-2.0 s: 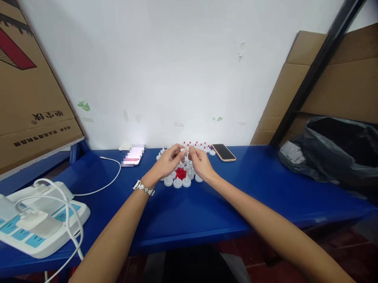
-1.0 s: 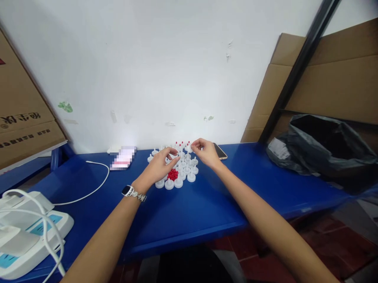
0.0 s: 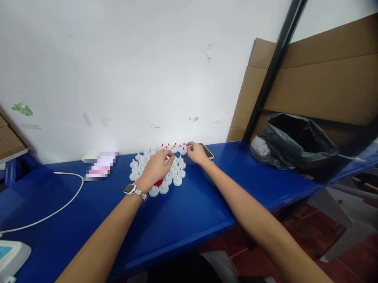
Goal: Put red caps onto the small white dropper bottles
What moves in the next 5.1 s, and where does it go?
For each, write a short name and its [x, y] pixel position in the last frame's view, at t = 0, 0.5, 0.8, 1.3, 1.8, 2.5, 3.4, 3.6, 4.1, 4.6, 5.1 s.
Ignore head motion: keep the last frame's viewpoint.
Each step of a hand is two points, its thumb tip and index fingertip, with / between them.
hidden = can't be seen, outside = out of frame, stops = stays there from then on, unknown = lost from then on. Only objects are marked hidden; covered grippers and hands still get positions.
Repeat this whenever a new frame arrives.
white dropper top: hidden hidden [165, 154] [159, 158] [143, 151] [169, 152] [176, 146] [173, 148] [172, 149] hidden hidden
left hand: [175, 157]/[175, 159] [173, 159]/[173, 155] [168, 160]/[166, 150] [160, 160]/[161, 163] [147, 155]/[148, 149] [171, 160]/[168, 149] [165, 158]/[170, 157] [163, 158]/[167, 157] [159, 160]/[160, 159] [165, 159]/[165, 152] [159, 159]/[160, 159]
right hand: [188, 148]/[185, 146] [181, 150]/[182, 150] [169, 149]/[173, 156] [164, 151]/[169, 166] [167, 149]/[173, 162] [172, 146]/[174, 148] [174, 147]/[175, 144] [173, 147]/[172, 147] [172, 148]/[171, 148] [165, 152]/[168, 159] [159, 150]/[163, 165]

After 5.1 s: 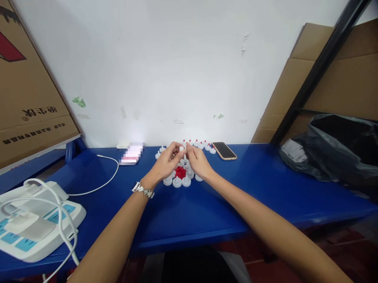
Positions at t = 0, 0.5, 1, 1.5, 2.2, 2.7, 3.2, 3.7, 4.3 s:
white dropper top: [182, 149] [173, 151] [197, 141] [193, 145] hidden hidden hidden hidden hidden
white dropper top: hidden hidden hidden hidden [181, 144] [183, 148] [175, 151] [189, 142] [187, 143]
left hand: [186, 151]/[186, 151] [179, 154]/[177, 151] [190, 147]/[188, 146] [185, 153]/[184, 155] [186, 151]/[183, 140] [187, 152]/[186, 147] [179, 154]/[177, 150] [186, 148]/[182, 144] [183, 157]/[184, 158]
right hand: [186, 143]/[188, 158] [183, 153]/[180, 161] [200, 139]/[199, 140] [192, 143]/[194, 145] [185, 140]/[187, 146] [187, 141]/[190, 155] [181, 156]/[182, 163] [191, 139]/[192, 141] [188, 143]/[188, 143]

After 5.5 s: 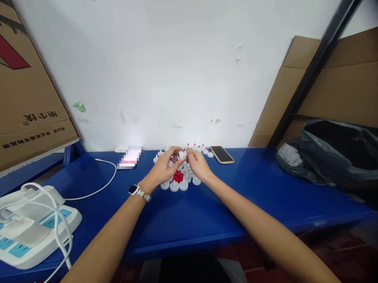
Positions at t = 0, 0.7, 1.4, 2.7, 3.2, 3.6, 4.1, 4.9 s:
white dropper top: [182, 154] [179, 156] [189, 148] hidden hidden hidden hidden hidden
white dropper top: hidden hidden hidden [184, 155] [173, 151] [179, 156] [205, 157] [210, 152]
left hand: [185, 158]/[185, 153] [183, 159]/[181, 154] [184, 156]/[185, 156] [187, 160]/[188, 152] [172, 149]/[172, 150] [184, 158]/[182, 154] [199, 154]/[199, 154] [204, 155]/[204, 156]
right hand: [187, 146]/[190, 159] [183, 151]/[183, 152] [192, 147]/[191, 148] [187, 147]/[189, 159] [183, 155]/[190, 163] [183, 154]/[183, 154] [207, 156]/[204, 157] [212, 150]/[211, 151]

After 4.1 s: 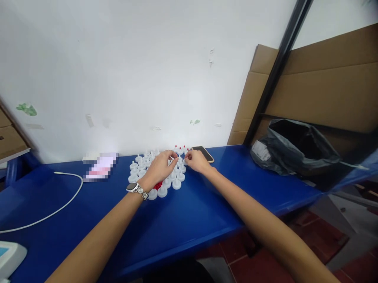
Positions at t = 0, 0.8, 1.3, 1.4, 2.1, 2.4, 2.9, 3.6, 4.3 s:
white dropper top: [185, 160] [191, 154] hidden hidden hidden hidden hidden hidden hidden
white dropper top: hidden hidden [159, 158] [156, 156] [156, 161] [150, 158] [153, 163] [187, 153] [186, 152]
left hand: [178, 158]/[178, 158] [182, 159]/[183, 159] [160, 162]/[160, 155] [159, 162]/[159, 154] [156, 157]/[153, 171] [153, 162]/[155, 155] [156, 168]/[155, 161] [179, 156]/[178, 154] [179, 160]/[179, 161]
right hand: [187, 159]/[185, 160] [192, 152]/[192, 153] [163, 154]/[166, 160] [161, 153]/[164, 162] [159, 155]/[165, 168] [166, 151]/[170, 166] [160, 161]/[159, 162] [189, 151]/[188, 152] [187, 151]/[187, 150]

